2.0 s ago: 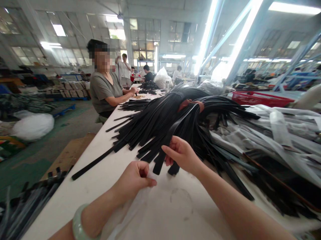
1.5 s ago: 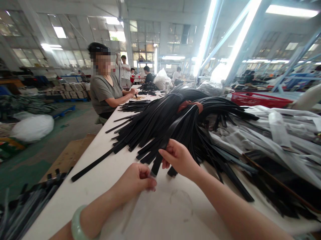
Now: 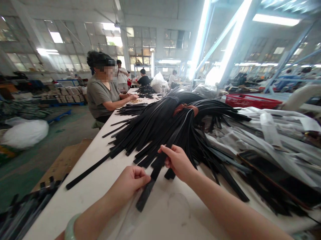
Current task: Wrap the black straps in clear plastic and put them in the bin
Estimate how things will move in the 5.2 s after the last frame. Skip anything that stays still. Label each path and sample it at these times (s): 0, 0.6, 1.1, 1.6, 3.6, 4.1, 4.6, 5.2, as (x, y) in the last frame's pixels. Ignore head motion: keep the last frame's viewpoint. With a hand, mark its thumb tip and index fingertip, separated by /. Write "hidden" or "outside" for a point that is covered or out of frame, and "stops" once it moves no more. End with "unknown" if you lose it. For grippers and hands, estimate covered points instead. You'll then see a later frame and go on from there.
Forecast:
black strap: (162, 157) (161, 156) (160, 161) (160, 159) (200, 144) (175, 144) (170, 154) (160, 159)
clear plastic sleeve: (133, 217) (136, 200) (128, 214) (126, 223) outside (147, 209) (128, 235) outside
left hand: (154, 175)/(147, 183) (154, 176)/(146, 183) (152, 175)/(153, 192) (151, 171)/(157, 186) unknown
right hand: (158, 148)/(158, 155) (156, 152)/(154, 158) (162, 143)/(161, 149) (161, 146)/(159, 147) (175, 179)/(169, 174) (182, 130)/(178, 132) (174, 137)/(174, 142) (161, 151)/(161, 153)

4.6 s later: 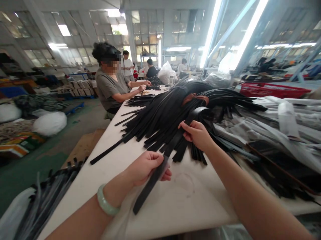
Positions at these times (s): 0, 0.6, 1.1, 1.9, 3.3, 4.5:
black strap: (177, 138) (167, 143) (151, 172) (151, 177) (140, 193) outside
clear plastic sleeve: (142, 197) (132, 201) (123, 220) (142, 193) (138, 201) outside
left hand: (166, 156)/(167, 167) (163, 152)/(163, 159) (161, 150)/(164, 158) (164, 150)/(168, 161) (162, 148)/(162, 159) outside
right hand: (181, 124)/(181, 128) (169, 135)/(169, 137) (170, 135)/(168, 139) (173, 128)/(170, 130) (161, 140)/(164, 150) (164, 151)/(163, 152)

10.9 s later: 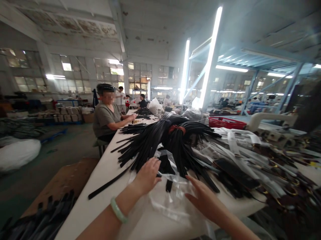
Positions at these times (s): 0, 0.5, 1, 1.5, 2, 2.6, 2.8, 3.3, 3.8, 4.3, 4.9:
clear plastic sleeve: hidden (133, 169) (141, 174) (151, 179) (151, 175) (152, 179) (153, 180) (148, 180) (146, 191) (146, 196) (144, 195)
left hand: (158, 178)/(159, 163) (134, 177)/(135, 181) unknown
right hand: (189, 194)/(186, 178) (184, 208)/(179, 185) (158, 239)/(150, 209) (157, 177)/(155, 169) (159, 161)/(157, 163) (156, 166)/(157, 170) (153, 174)/(157, 180) (172, 153)/(174, 157) (177, 150)/(179, 153) (166, 154)/(166, 155) (170, 150)/(171, 149)

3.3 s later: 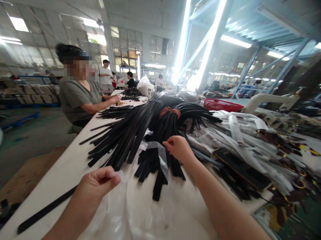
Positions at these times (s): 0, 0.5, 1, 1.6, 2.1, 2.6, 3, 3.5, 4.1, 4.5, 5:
clear plastic sleeve: (118, 200) (112, 222) (113, 233) (109, 232) (110, 233) (111, 231) (111, 239) outside outside outside outside
black strap: (171, 133) (171, 130) (167, 140) (172, 134) (173, 134) (165, 137) (153, 156) (142, 170) (131, 194) (122, 218) (119, 236)
left hand: (123, 177)/(111, 185) (127, 186)/(113, 193) (130, 191)/(121, 200) (128, 189)/(125, 197) (129, 188)/(127, 194) (132, 186)/(133, 190) (135, 188)/(132, 201) (134, 186)/(132, 198) (133, 187)/(132, 197) (132, 185)/(131, 196) (134, 188)/(131, 201)
right hand: (161, 145)/(163, 151) (168, 140)/(171, 144) (150, 155)/(150, 154) (157, 147)/(160, 144) (157, 147)/(160, 144) (151, 155)/(153, 151) (145, 159)/(143, 166) (144, 161)/(142, 167) (143, 165)/(137, 166) (140, 170)/(137, 171) (143, 161)/(149, 168)

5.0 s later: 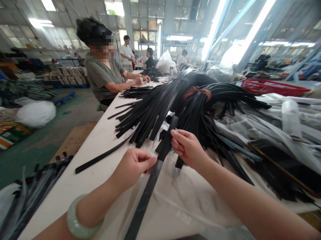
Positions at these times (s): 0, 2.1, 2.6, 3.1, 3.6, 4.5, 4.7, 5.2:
clear plastic sleeve: hidden (179, 133) (201, 122) (154, 148) (159, 152) (144, 155) (144, 153) (139, 159)
right hand: (169, 137)/(174, 145) (179, 127)/(180, 126) (207, 119)/(203, 120) (166, 166)/(153, 157) (163, 142)/(163, 141) (177, 138)/(187, 140) (178, 139)/(190, 136) (179, 137)/(185, 141)

